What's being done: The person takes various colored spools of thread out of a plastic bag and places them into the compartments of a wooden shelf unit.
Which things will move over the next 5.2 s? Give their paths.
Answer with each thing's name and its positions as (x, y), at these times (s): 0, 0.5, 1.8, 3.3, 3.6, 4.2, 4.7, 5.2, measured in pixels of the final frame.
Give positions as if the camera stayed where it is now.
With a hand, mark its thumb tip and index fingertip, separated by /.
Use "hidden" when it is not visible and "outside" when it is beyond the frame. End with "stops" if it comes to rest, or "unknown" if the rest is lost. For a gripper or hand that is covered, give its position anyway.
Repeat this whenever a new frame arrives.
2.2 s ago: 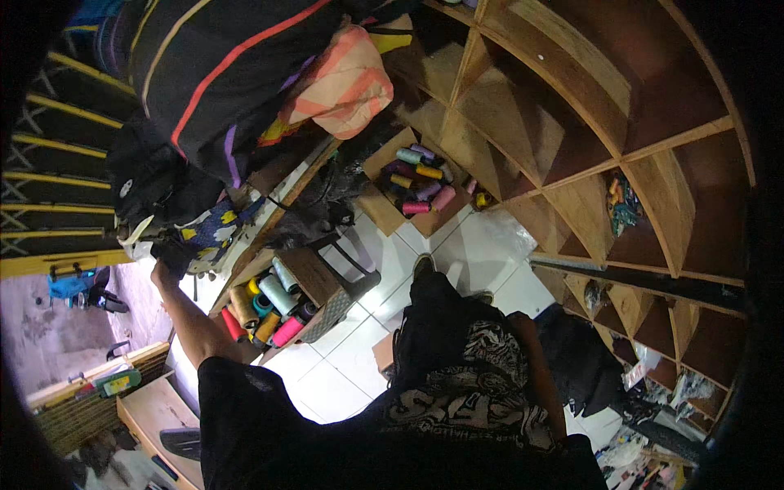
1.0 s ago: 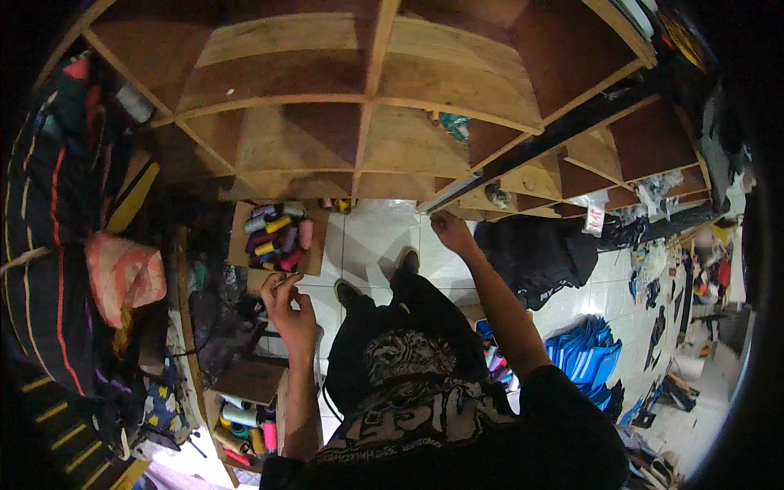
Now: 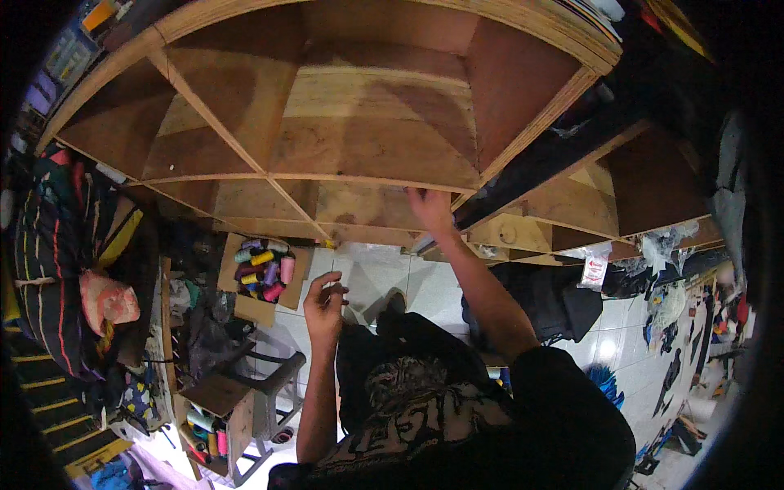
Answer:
clear plastic bag of thread spools: (423, 192) (382, 214) (441, 336) (568, 319) (568, 316) (587, 334) (580, 335) (577, 324)
yellow thread spool: hidden hidden hidden hidden hidden (608, 298) (584, 281) (576, 277)
yellow thread spool: hidden hidden hidden hidden hidden (601, 311) (579, 292) (566, 285)
yellow thread spool: hidden hidden hidden hidden hidden (597, 330) (569, 308) (558, 299)
left hand: (341, 291)/(340, 278) (354, 224)/(359, 215) (375, 290)/(381, 277) (546, 305)/(544, 279) (545, 305)/(542, 277) (575, 309)/(570, 286) (574, 315)/(559, 286) (560, 290)/(551, 275)
right hand: (408, 192)/(414, 175) (388, 256)/(401, 242) (511, 327)/(490, 343) (473, 318)/(475, 291) (487, 321)/(487, 301) (616, 316)/(600, 291) (588, 302)/(579, 273) (580, 302)/(573, 271)

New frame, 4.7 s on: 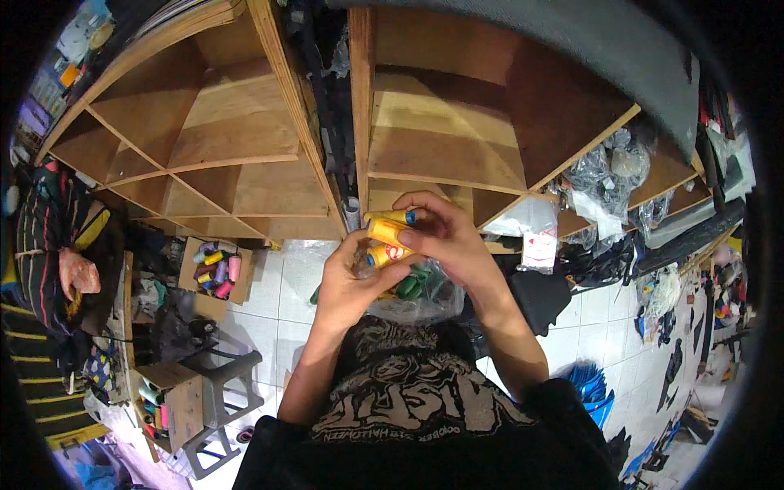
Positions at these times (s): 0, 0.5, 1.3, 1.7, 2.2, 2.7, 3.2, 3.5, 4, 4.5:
clear plastic bag of thread spools: (410, 289) (411, 278) (412, 256) (399, 262) (372, 274) (379, 278) (397, 275) (399, 272) (392, 262) (381, 267)
yellow thread spool: (393, 218) (382, 211) (416, 160) (394, 65) hidden hidden hidden hidden hidden hidden
yellow thread spool: (388, 232) (382, 229) (362, 225) (346, 249) (319, 285) (322, 283) (356, 252) (397, 194) (409, 55) hidden
yellow thread spool: (388, 255) (386, 240) (380, 234) (356, 256) (330, 287) (334, 288) (364, 262) (364, 264) (353, 262) (338, 272)
left hand: (403, 265)/(383, 234) (377, 235)/(378, 224) (355, 233)/(370, 227) (342, 255)/(349, 245) (317, 292)/(320, 282) (319, 292)/(321, 282) (357, 259)/(354, 251) (344, 257)/(365, 264) (324, 262)/(354, 266) (310, 277)/(338, 278)
right hand: (399, 242)/(393, 212) (391, 243)/(382, 209) (427, 163)/(421, 155) (393, 66)/(395, 57) (374, 59)/(379, 49) (387, 62)/(393, 53) (374, 251)/(355, 232) (412, 192)/(400, 180) (398, 62)/(406, 52) (394, 56)/(403, 56)

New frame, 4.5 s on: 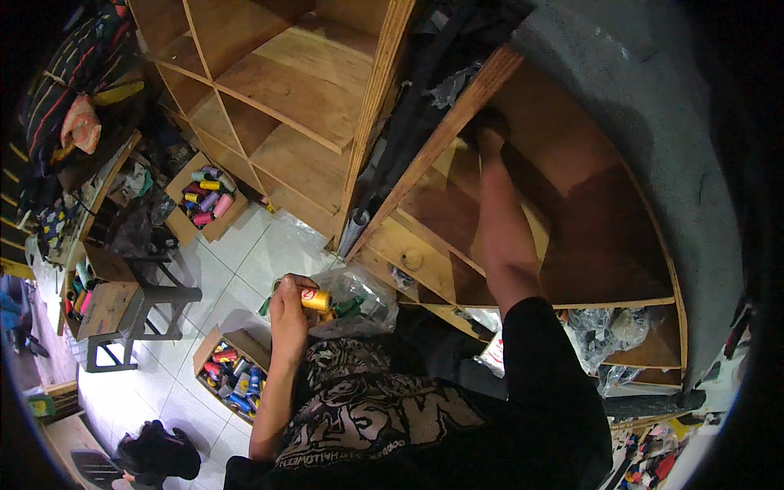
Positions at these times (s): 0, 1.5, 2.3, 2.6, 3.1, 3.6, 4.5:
clear plastic bag of thread spools: (355, 304) (367, 310) (354, 303) (358, 302) (372, 297) (372, 301) (352, 302)
yellow thread spool: (315, 299) (501, 135) (479, 113) (478, 114) stops
left hand: (283, 277)/(309, 290) (352, 304)/(346, 279) (333, 305)/(324, 278) (335, 301)/(326, 272) (345, 302)/(343, 271) (341, 305)/(341, 272) (331, 302)/(321, 274)
right hand: (475, 107)/(484, 112) (498, 137)/(509, 134) (473, 112)/(479, 115) (486, 124)/(489, 126) (345, 315)/(341, 303) (344, 308)/(339, 298) (483, 115)/(494, 113)

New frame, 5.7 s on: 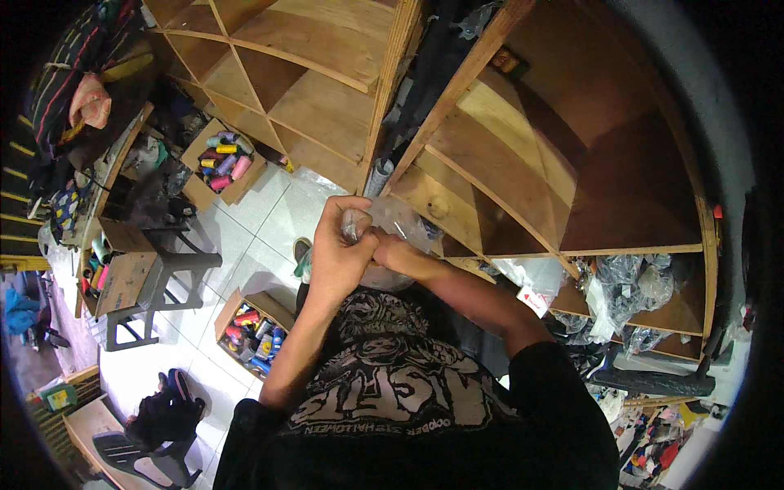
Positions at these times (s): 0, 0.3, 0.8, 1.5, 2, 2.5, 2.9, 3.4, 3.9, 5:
green thread spool: hidden hidden hidden (422, 221) (532, 127) (539, 128) (540, 120) (557, 114) hidden (526, 76)
green thread spool: hidden hidden hidden (428, 247) (527, 136) (528, 135) (525, 125) stops
green thread spool: hidden hidden hidden (411, 263) (522, 143) (525, 141) (525, 133) stops
left hand: (368, 237)/(364, 206) (383, 244)/(378, 217) (394, 249)/(391, 227) (372, 217)/(378, 207) (363, 217)/(367, 210) (360, 217)/(366, 208) (358, 215)/(361, 209) (351, 215)/(357, 209) (346, 221)/(350, 216) (345, 211)/(350, 208)
right hand: (361, 238)/(357, 236) (379, 261)/(374, 246) (380, 285)/(379, 266) (435, 263)/(424, 236) (536, 140)/(531, 133) (532, 141)/(539, 135) (532, 129)/(536, 124) (550, 110)/(549, 106) (523, 77)/(533, 75) (530, 126)/(531, 117)

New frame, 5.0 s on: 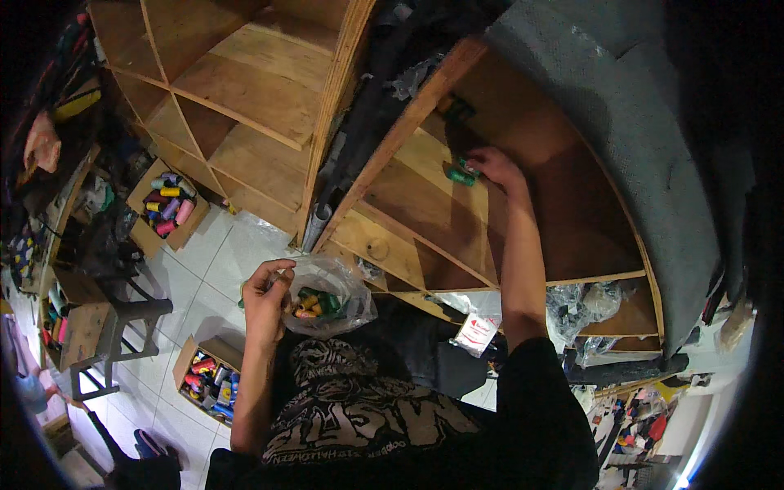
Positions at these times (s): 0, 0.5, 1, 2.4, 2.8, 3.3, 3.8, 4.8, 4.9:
clear plastic bag of thread spools: (327, 296) (324, 294) (323, 293) (317, 294) (317, 295) (315, 293) (329, 286) (350, 300) (353, 300)
green thread spool: (461, 178) (461, 178) (461, 178) (463, 169) (488, 132) stops
left hand: (288, 271)/(292, 267) (288, 273)/(291, 267) (285, 271)/(288, 267) (279, 271)/(282, 266) (279, 279)/(282, 270) (276, 275)/(281, 266) (291, 276)/(302, 258) (332, 279)/(348, 266) (323, 272)/(337, 258)
right hand: (468, 164)/(470, 154) (485, 120)/(489, 112) (460, 119)/(467, 113) (458, 174)/(467, 158) (479, 129)/(495, 124) (495, 142)/(502, 139) (307, 312)/(302, 302) (313, 307)/(307, 304) (322, 318)/(317, 309)

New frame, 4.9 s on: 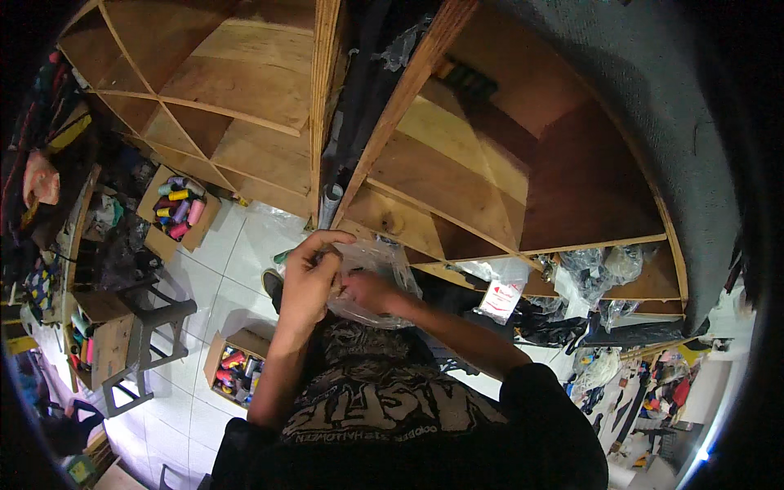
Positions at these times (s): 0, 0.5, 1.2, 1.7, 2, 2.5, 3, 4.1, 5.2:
clear plastic bag of thread spools: (371, 282) (368, 271) (345, 275) (334, 272) (335, 266) (336, 269) (332, 268) (333, 282) (361, 284)
cream thread spool: hidden (489, 162) (522, 112) (503, 101) stops
tan thread spool: hidden hidden (480, 161) (480, 161) (480, 161) (509, 109) stops
left hand: (338, 256)/(351, 241) (329, 250)/(341, 240) (300, 255)/(308, 243) (284, 261)/(292, 248) (285, 254)/(293, 241) (286, 255)/(295, 242) (287, 259)/(296, 243) (302, 255)/(314, 244) (321, 248)/(333, 238)
right hand: (344, 300)/(338, 291) (479, 175)/(483, 158) (515, 113)/(521, 110) (498, 105)/(504, 103) (501, 129)/(505, 127) (513, 105)/(521, 100) (496, 125)/(497, 118) (305, 296)/(288, 294) (489, 172)/(496, 160)

